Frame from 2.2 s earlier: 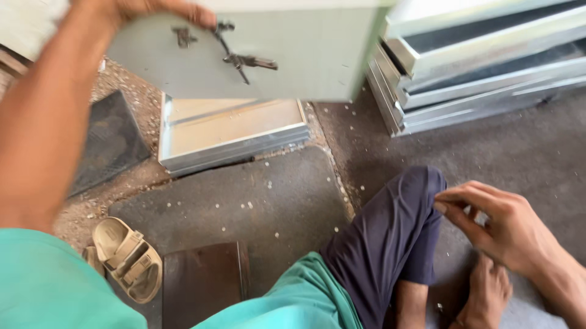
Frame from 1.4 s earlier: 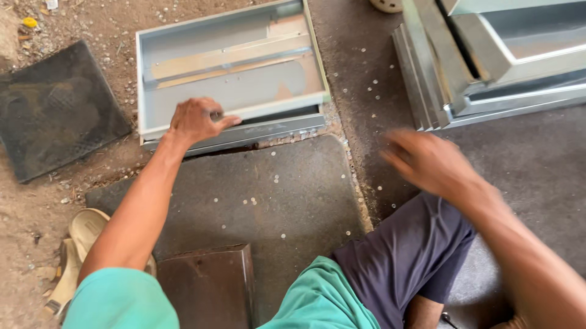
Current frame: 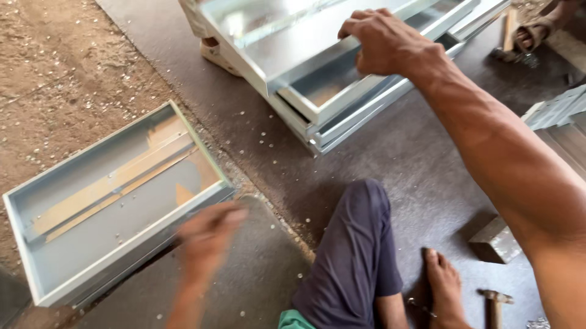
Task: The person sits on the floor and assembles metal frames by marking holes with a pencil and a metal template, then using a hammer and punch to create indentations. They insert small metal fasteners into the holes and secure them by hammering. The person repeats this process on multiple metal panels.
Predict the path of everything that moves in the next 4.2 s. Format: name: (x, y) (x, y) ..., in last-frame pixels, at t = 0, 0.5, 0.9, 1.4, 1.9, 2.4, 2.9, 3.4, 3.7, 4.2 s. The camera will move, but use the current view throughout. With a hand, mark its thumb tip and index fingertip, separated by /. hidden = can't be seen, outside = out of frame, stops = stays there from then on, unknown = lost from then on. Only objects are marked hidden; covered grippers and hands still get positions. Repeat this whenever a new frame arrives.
silver sheet-metal panel: (307, 32) outside outside (565, 273) (513, 269) (522, 269) stops
small wooden-handled hammer: (494, 311) (494, 311) hidden hidden hidden outside outside outside outside outside
left hand: (240, 213)/(240, 204) (461, 224)/(464, 219) (497, 288)/(502, 276) (526, 234)/(518, 238) (446, 261)/(445, 257) (428, 291)/(429, 286) outside/(450, 325) outside outside outside
right hand: (364, 53)/(344, 31) outside (569, 320)/(579, 318) (504, 265)/(525, 261) outside outside outside outside outside outside

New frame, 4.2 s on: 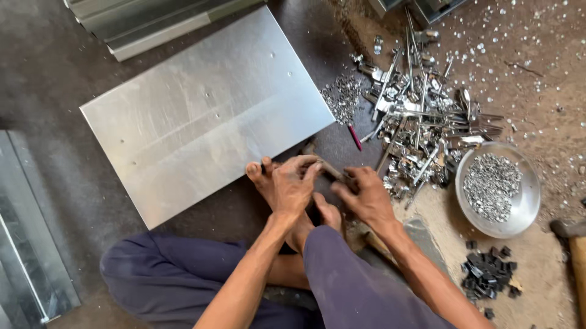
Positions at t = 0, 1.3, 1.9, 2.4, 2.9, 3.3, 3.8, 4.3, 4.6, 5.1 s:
silver sheet-metal panel: (208, 114) (208, 114) (208, 114) (208, 114) (208, 114) (221, 118) (201, 127) stops
small wooden-handled hammer: (334, 173) (381, 214) stops
sliding latch bolt with hasp: hidden hidden hidden hidden hidden (421, 85) (288, 103) (254, 137) (270, 127) (259, 183)
small metal guide bracket: hidden hidden hidden hidden hidden (202, 183) (202, 183) (213, 169) (218, 166) (253, 195)
small metal guide bracket: hidden hidden hidden (365, 170) (221, 150) (206, 152) (206, 152) (206, 152) (206, 152) (221, 151)
small metal latch staple: hidden hidden hidden hidden (206, 165) (174, 156) (174, 156) (174, 156) (174, 156) hidden
left hand: (321, 165)/(320, 156) (367, 171)/(370, 166) (372, 183)/(374, 183) (362, 164)/(372, 168) (224, 167)/(215, 141) (147, 164)/(145, 179) (167, 178)/(156, 178) (210, 170)/(211, 164) (215, 166)/(216, 159) (216, 143)/(215, 146)
right hand: (343, 185)/(350, 172) (386, 204)/(391, 192) (388, 199)/(391, 186) (397, 182)/(402, 173) (440, 144)/(453, 159) (406, 115)/(409, 117) (289, 129)/(279, 131) (260, 157)/(261, 167) (272, 148)/(270, 161) (273, 174)/(274, 185)

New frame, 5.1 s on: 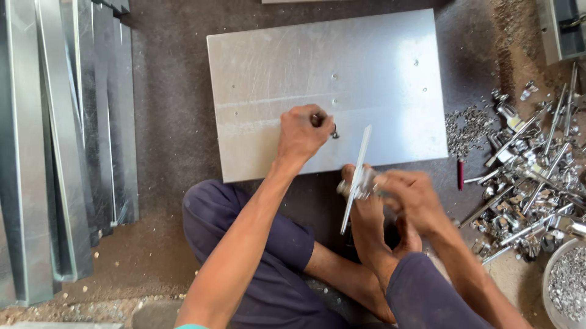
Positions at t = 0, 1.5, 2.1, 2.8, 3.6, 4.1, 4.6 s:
sliding latch bolt with hasp: (359, 180) (354, 136) (328, 147) (328, 146) (331, 144) (330, 147) (336, 144)
small metal guide bracket: (348, 189) (337, 137) (329, 160) stops
small metal guide bracket: (332, 131) (364, 127) (319, 131) (324, 127) (325, 127) (323, 112) (329, 111)
small metal latch staple: hidden (352, 166) (348, 145) (349, 147) (352, 145) (354, 148) (357, 144)
left hand: (332, 121)/(327, 122) (345, 169)/(351, 157) (319, 167)/(318, 156) (320, 162)/(318, 154) (323, 140)/(317, 138) (329, 118)/(311, 105) (334, 153)/(326, 100)
right hand: (381, 180)/(374, 189) (364, 156)/(350, 151) (350, 155)/(339, 136) (353, 155)/(343, 138) (357, 150)/(344, 136) (365, 158)/(359, 135) (465, 178)/(483, 165)

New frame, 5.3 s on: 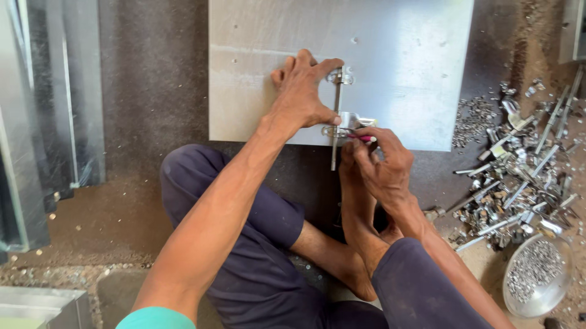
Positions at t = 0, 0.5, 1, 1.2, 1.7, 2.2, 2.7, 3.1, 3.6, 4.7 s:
pink marking pencil: (363, 138) (355, 138) (335, 137) (340, 133) (355, 77) (350, 77) (358, 68) (352, 76) (338, 74) (388, 132)
left hand: (338, 129)/(341, 66) (340, 128)/(341, 65) (335, 127)/(340, 66) (336, 127)/(341, 66) (328, 122)/(338, 69) (328, 122)/(337, 72) (336, 123)/(339, 66) (331, 122)/(339, 67) (325, 119)/(339, 66) (331, 119)/(321, 64)
right hand: (360, 140)/(362, 129) (349, 139)/(352, 128) (334, 141)/(332, 129) (345, 132)/(344, 122) (353, 81)/(355, 72) (349, 82)/(350, 72) (358, 69)/(361, 63) (351, 78)/(353, 70) (339, 80)/(337, 69) (385, 124)/(377, 132)

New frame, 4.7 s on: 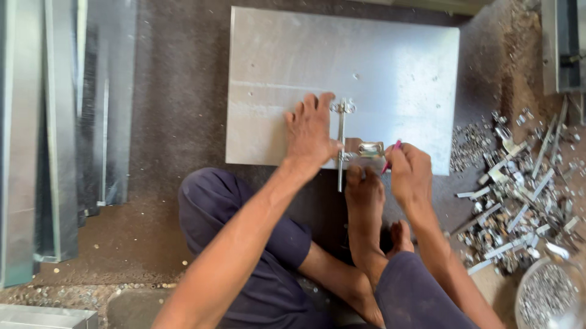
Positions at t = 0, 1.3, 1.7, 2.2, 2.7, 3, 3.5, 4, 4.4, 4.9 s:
silver sheet-metal panel: (342, 93) (342, 93) (342, 93) (342, 93) (353, 110) (381, 113) (367, 133) (372, 139) stops
small wooden-handled hammer: (441, 231) (441, 231) (441, 231) (441, 231) (441, 231) (441, 231) (441, 231) (441, 284) (466, 282) (489, 267)
sliding latch bolt with hasp: (344, 146) (341, 140) (345, 144) (201, 104) (213, 129) stops
small metal guide bracket: (342, 157) hidden hidden (207, 113) (218, 139) stops
small metal guide bracket: (343, 108) (343, 108) (348, 103) (198, 70) (217, 99) stops
small metal latch staple: (370, 148) (366, 144) (370, 149) (379, 157) (421, 200) stops
pink marking pencil: (393, 155) (379, 143) (412, 193) (394, 174) (396, 199) stops
steel punch: hidden hidden hidden hidden hidden hidden hidden hidden (345, 160) (366, 164)
left hand: (339, 144)/(330, 96) (359, 150)/(361, 138) (356, 136)/(341, 105) (199, 80)/(191, 73) (289, 153)/(298, 163) (314, 144)/(317, 151) (303, 176)/(307, 171) (322, 233)/(323, 233) (354, 173)/(352, 170) (368, 173)/(370, 163)
right hand: (389, 149)/(381, 156) (376, 147)/(378, 138) (409, 203)/(424, 180) (389, 167)/(394, 161) (433, 180)/(437, 174) (484, 164)/(479, 165) (447, 176)/(445, 179) (426, 281)/(442, 271) (444, 305)/(448, 289) (467, 295)/(465, 275)

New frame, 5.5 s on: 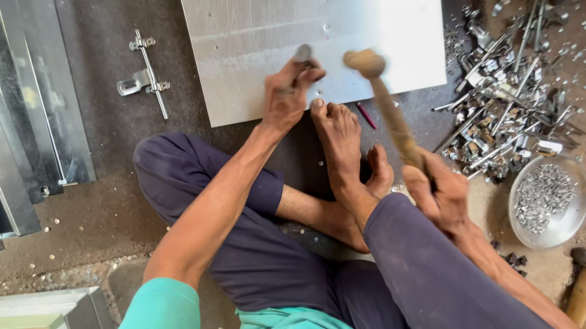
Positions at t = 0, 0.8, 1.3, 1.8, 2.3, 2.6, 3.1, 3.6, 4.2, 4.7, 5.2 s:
small wooden-handled hammer: (392, 117) (402, 124) (376, 118) (417, 100) (481, 94) (438, 99) (402, 104) (467, 54) (353, 77) (342, 67) (452, 14)
steel punch: (303, 57) (333, 80) (327, 84) (354, 51) (349, 43) (354, 52) (361, 65) (237, 34) (234, 24) (264, 5) (299, 25)
left hand: (317, 73)/(320, 66) (328, 84)/(329, 71) (322, 89)/(320, 85) (356, 65)/(355, 51) (356, 59)/(354, 53) (353, 61)/(358, 52) (361, 70)/(360, 58) (255, 58)/(259, 35) (243, 29)/(248, 16) (274, 17)/(274, 11) (302, 37)/(297, 28)
right hand: (408, 167)/(409, 148) (414, 167)/(415, 150) (410, 167)/(408, 153) (427, 156)/(424, 148) (447, 152)/(440, 140) (435, 160)/(430, 148) (434, 160)/(437, 147) (437, 106)/(441, 114) (372, 126)/(375, 116) (354, 115)/(359, 107) (408, 98)/(400, 87)

